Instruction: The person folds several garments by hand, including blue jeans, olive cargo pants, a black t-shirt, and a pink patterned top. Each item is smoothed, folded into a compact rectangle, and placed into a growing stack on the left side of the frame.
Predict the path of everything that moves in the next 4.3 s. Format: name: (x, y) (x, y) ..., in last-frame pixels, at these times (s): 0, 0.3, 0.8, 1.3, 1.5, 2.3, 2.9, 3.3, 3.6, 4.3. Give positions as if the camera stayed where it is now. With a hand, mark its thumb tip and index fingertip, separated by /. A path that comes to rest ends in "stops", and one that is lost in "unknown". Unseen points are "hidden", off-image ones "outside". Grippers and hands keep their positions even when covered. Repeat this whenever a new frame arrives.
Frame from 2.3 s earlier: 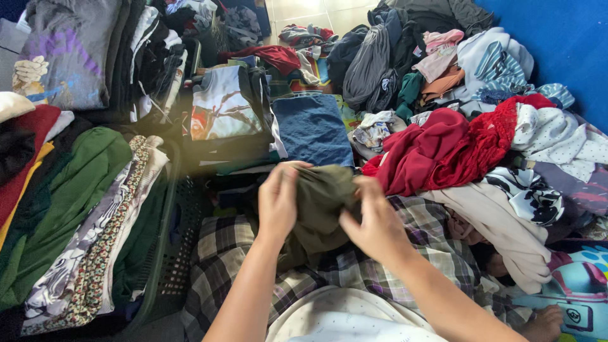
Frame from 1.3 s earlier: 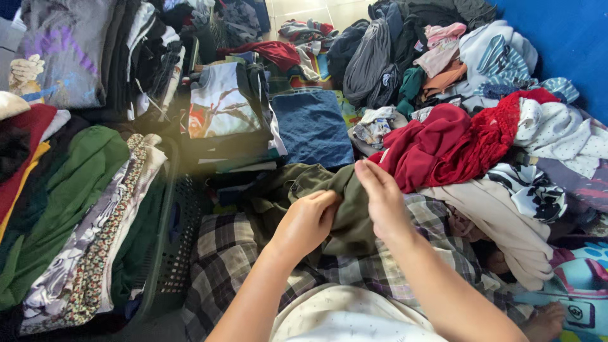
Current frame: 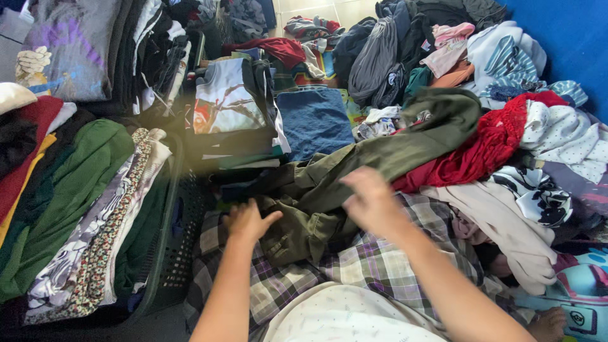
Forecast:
olive cargo pants: (333, 185) (343, 175) (356, 162) (366, 181) (339, 202) (383, 185) (349, 185) (339, 160) outside (383, 190)
left hand: (279, 216)/(253, 203) (277, 186)/(279, 176) (301, 166)/(284, 149) (256, 128)/(255, 119) (281, 137)/(286, 131) (359, 296)/(360, 232) (147, 134)/(148, 116) (238, 90)/(235, 85) (219, 40)/(229, 7) (308, 259)/(306, 240)
right hand: (355, 202)/(351, 179) (296, 238)/(280, 196) (404, 63)/(405, 61) (495, 104)/(472, 86) (457, 196)/(424, 154) (476, 104)/(457, 85) outside/(587, 161) (474, 71)/(467, 60) (521, 68)/(516, 60) (433, 265)/(438, 247)

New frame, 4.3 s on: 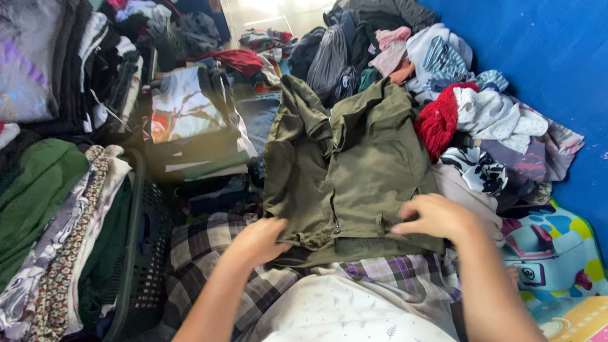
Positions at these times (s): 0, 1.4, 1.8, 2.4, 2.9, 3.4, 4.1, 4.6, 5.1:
olive cargo pants: (347, 176) (349, 163) (352, 165) (349, 164) (350, 163) (350, 164) (346, 167) (349, 161) (349, 155)
left hand: (286, 250)/(281, 234) (327, 211)/(331, 208) (336, 218)/(334, 212) (331, 220)/(330, 216) (328, 224)/(328, 222) (330, 226)/(339, 215) (257, 232)/(259, 206) (234, 208)/(239, 182) (231, 102)/(232, 114)
right hand: (398, 236)/(402, 220) (347, 219)/(337, 211) (341, 218)/(337, 204) (339, 221)/(339, 213) (342, 226)/(341, 218) (337, 221)/(331, 210) (449, 205)/(438, 189) (469, 199)/(454, 175) (452, 75)/(448, 83)

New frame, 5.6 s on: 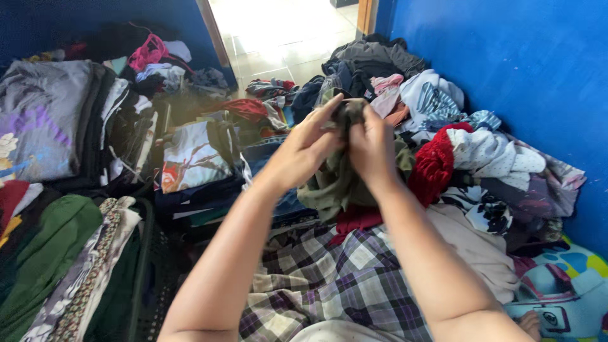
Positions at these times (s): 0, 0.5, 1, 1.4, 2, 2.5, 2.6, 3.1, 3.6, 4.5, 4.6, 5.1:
olive cargo pants: (342, 171) (314, 158) (317, 157) (299, 155) (309, 144) (299, 235) (295, 247) (307, 255) (305, 234) (292, 244) (294, 241) (298, 252)
left hand: (339, 136)/(341, 90) (320, 133)/(311, 114) (295, 145)/(295, 118) (283, 130)/(276, 102) (239, 109)/(220, 100) (160, 189)/(146, 182) (154, 213)/(140, 206) (183, 263)/(176, 256) (140, 270)/(128, 271) (145, 301)/(133, 294) (145, 300)/(133, 294) (128, 280)/(112, 281)
right hand: (351, 119)/(341, 107) (318, 170)/(343, 142) (317, 180)/(346, 161) (299, 203)/(320, 180) (395, 129)/(419, 117) (373, 231)/(366, 217) (372, 236)/(366, 222) (379, 221)/(386, 217) (487, 173)/(505, 164) (306, 211)/(292, 202) (324, 195)/(312, 187) (333, 245)/(305, 245)

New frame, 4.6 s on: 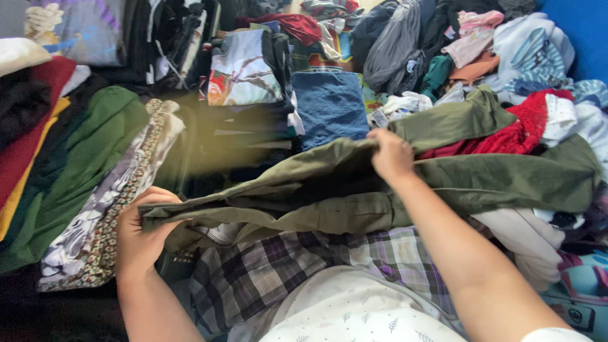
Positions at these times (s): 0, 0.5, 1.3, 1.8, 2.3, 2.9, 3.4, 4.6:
olive cargo pants: (342, 190) (346, 203) (334, 194) (338, 201) (347, 184) (369, 179) (366, 130) (385, 116)
left hand: (189, 214)/(179, 205) (173, 189)/(158, 187) (169, 195)/(155, 188) (170, 161)/(154, 156) (154, 130)/(134, 126) (356, 48)/outside (294, 138)/(311, 128) (306, 66)/(307, 78)
right hand: (379, 149)/(368, 136) (378, 203)/(350, 196) (356, 166)/(339, 164) (343, 233)/(344, 210) (387, 195)/(394, 185) (386, 220)/(372, 205) (397, 119)/(379, 104) (455, 19)/(431, 19)

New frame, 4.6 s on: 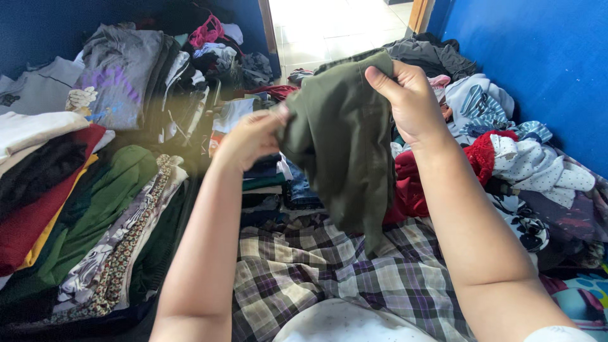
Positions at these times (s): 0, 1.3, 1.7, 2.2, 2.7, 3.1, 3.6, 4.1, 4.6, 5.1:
olive cargo pants: (344, 143) (328, 152) (326, 160) (398, 120) (443, 164) (427, 248) (412, 235) (427, 224) (407, 234) (401, 231)
left hand: (282, 112)/(285, 121) (232, 88)/(244, 90) (268, 95)/(249, 54) (345, 90)/(335, 68) (381, 170)/(373, 141) (306, 253)/(296, 233) (387, 280)/(407, 245) (385, 273)/(408, 242) (337, 258)/(329, 260) (317, 213)/(322, 219)
right hand: (371, 71)/(358, 73) (387, 74)/(370, 75) (373, 84)/(365, 71) (468, 47)/(489, 13) (398, 72)/(394, 59) (364, 232)/(361, 210) (460, 247)/(472, 245) (506, 204)/(517, 195) (433, 229)/(448, 208) (389, 223)/(411, 196)

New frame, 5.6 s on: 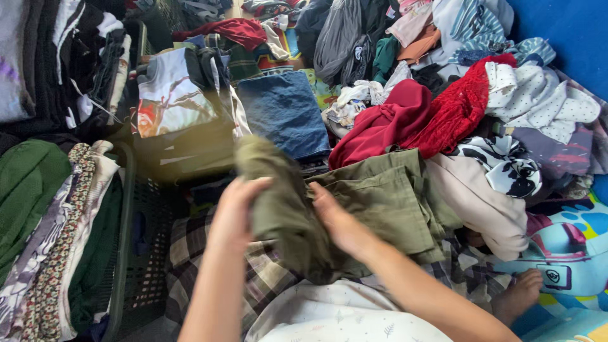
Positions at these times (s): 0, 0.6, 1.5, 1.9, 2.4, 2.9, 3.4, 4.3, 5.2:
olive cargo pants: (347, 211) (385, 200) (378, 211) (347, 186) (63, 16) outside outside hidden hidden
grey gathered garment: (339, 40) (339, 40) (339, 40) (339, 40) (339, 40) (339, 40) (339, 40) (339, 40) (343, 106)
left hand: (269, 180)/(273, 172) (384, 245)/(362, 195) (341, 206)/(358, 211) (320, 189)/(336, 186) outside (23, 18)/outside (98, 37)/(64, 21) (321, 109)/(316, 100) (318, 117)/(316, 101)
right hand: (325, 198)/(315, 187) (419, 190)/(432, 146) (425, 189)/(443, 200) (407, 182)/(383, 185) (153, 5)/(142, 22) (44, 51)/(60, 48) (114, 67)/(107, 31) (341, 95)/(353, 71) (351, 83)/(352, 80)

